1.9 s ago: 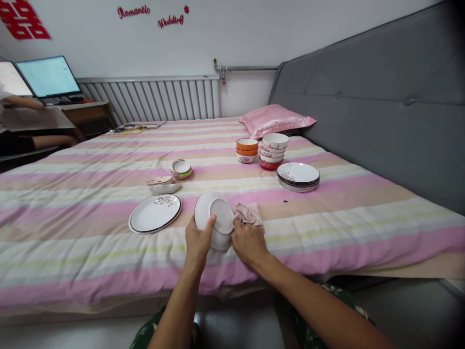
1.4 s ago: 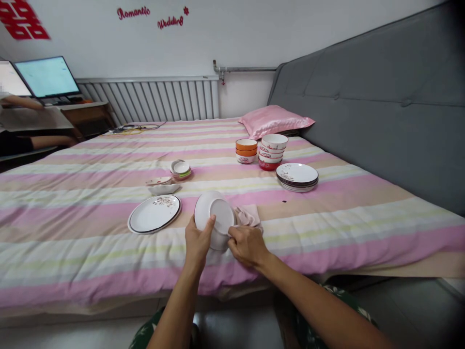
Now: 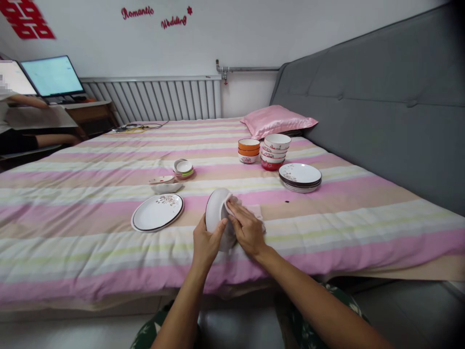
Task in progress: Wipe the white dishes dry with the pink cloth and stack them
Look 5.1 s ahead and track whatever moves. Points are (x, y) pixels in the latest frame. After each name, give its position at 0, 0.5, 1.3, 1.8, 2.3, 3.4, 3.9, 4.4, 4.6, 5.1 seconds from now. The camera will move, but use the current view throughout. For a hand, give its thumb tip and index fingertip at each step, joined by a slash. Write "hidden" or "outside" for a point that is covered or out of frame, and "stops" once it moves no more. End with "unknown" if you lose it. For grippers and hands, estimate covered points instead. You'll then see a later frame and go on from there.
pink cloth: (247, 214) (248, 215) (250, 216) (248, 219) (245, 216) (248, 224) (249, 232) (249, 237) (249, 238) (248, 234)
left hand: (226, 219)/(217, 209) (222, 217)/(218, 211) (220, 214)/(215, 210) (225, 217)/(219, 210) (235, 225)/(229, 216) (234, 223)/(229, 218) (231, 222)/(226, 218) (230, 221)/(226, 217) (229, 220)/(225, 217) (218, 217)/(222, 214)
right hand: (232, 216)/(227, 202) (229, 228)/(219, 219) (234, 229)/(234, 233) (242, 217)/(238, 216) (244, 206)/(238, 201) (247, 208)/(244, 207) (244, 216)/(244, 220) (244, 224)/(245, 228) (243, 226)/(244, 230) (234, 238)/(235, 236)

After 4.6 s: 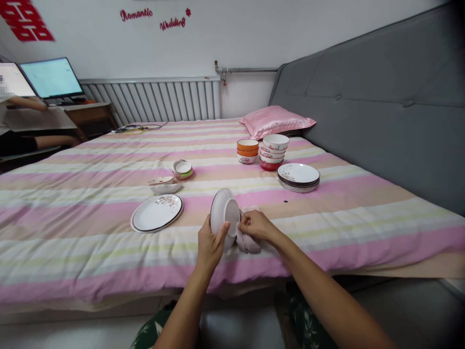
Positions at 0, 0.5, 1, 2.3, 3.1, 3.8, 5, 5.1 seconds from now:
pink cloth: (248, 238) (246, 233) (243, 232) (250, 223) (245, 226) (248, 242) (245, 225) (246, 226)
left hand: (227, 220)/(223, 217) (216, 217)/(220, 214) (215, 218)/(225, 219) (231, 226)/(237, 225) (225, 223)/(231, 218) (220, 220)/(227, 222) (232, 225)/(232, 217) (232, 225)/(231, 217)
right hand: (241, 226)/(243, 230) (232, 238)/(233, 236) (227, 233)/(230, 231) (246, 201)/(248, 203) (236, 214)/(237, 211) (236, 236)/(235, 236) (239, 208)/(239, 206) (237, 212)/(237, 209)

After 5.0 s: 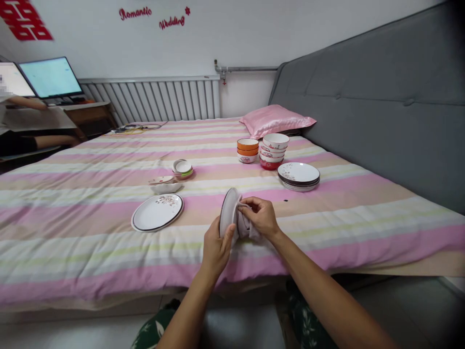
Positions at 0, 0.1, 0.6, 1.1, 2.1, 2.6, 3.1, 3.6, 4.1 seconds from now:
white floral plate with dark rim: (230, 217) (229, 217) (227, 217) (225, 217) (230, 209) (235, 227) stops
pink cloth: (246, 224) (246, 225) (246, 235) (249, 238) (262, 212) (270, 205) (256, 213) (254, 213) (253, 214)
left hand: (232, 224)/(232, 216) (232, 224)/(232, 216) (229, 221)/(226, 216) (229, 220)/(223, 215) (229, 228)/(237, 218) (240, 242)/(250, 236) (219, 227)/(215, 219) (213, 234)/(208, 232) (213, 235)/(208, 235)
right hand: (239, 207)/(239, 205) (237, 211)/(237, 208) (234, 228)/(231, 227) (237, 232)/(233, 233) (276, 191)/(276, 190) (284, 186)/(288, 185) (236, 222)/(233, 215) (240, 223)/(236, 218) (234, 221)/(227, 218)

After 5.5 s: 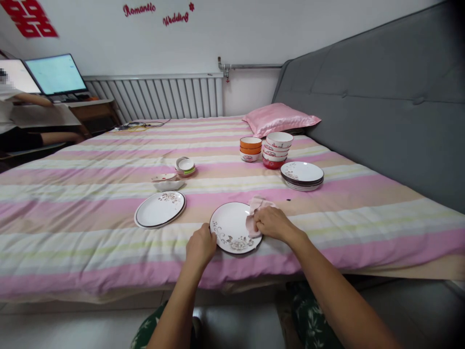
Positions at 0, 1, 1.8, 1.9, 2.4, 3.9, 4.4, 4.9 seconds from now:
white floral plate with dark rim: (236, 228) (236, 228) (236, 228) (236, 228) (236, 228) (236, 227) (238, 226) (231, 211)
left hand: (212, 233)/(210, 231) (212, 232)/(210, 233) (213, 232)/(210, 233) (215, 233)/(211, 232) (218, 233)/(211, 230) (219, 234)/(211, 231) (221, 230)/(213, 227) (214, 221)/(206, 218)
right hand: (259, 223)/(257, 227) (247, 217)/(235, 212) (256, 207)/(245, 201) (259, 200)/(250, 193) (237, 222)/(232, 210) (256, 214)/(261, 218) (258, 212)/(261, 218) unknown

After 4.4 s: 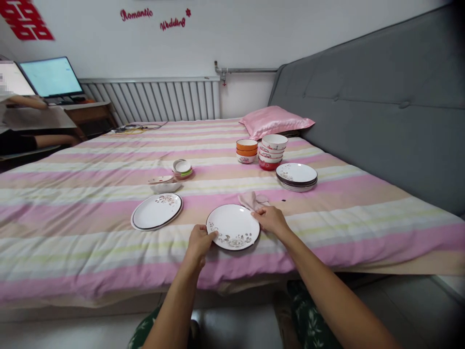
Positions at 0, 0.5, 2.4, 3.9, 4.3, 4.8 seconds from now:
white floral plate with dark rim: (233, 227) (226, 212) hidden (295, 171) stops
left hand: (217, 231)/(209, 228) (210, 222)/(202, 219) (230, 227)/(221, 216) stops

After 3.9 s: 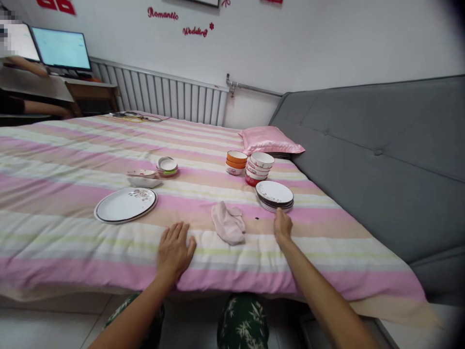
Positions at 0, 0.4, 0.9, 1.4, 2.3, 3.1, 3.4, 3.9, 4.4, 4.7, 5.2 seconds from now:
white floral plate with dark rim: (127, 205) (127, 205) (127, 205) (127, 205) (127, 205) (127, 205) (127, 205) (127, 205) (125, 208) (127, 209) (191, 195)
left hand: (193, 238)/(189, 224) (193, 238)/(190, 225) (191, 241)/(189, 227) (191, 240)/(189, 226) (192, 239)/(189, 226) (190, 239)/(188, 226) (174, 238)/(173, 221) (136, 224)/(133, 215) (125, 226)/(131, 221) (120, 229)/(131, 222) (184, 209)/(191, 206)
right hand: (280, 208)/(273, 216) (260, 228)/(259, 238) (256, 232)/(258, 239) (255, 229)/(256, 233) stops

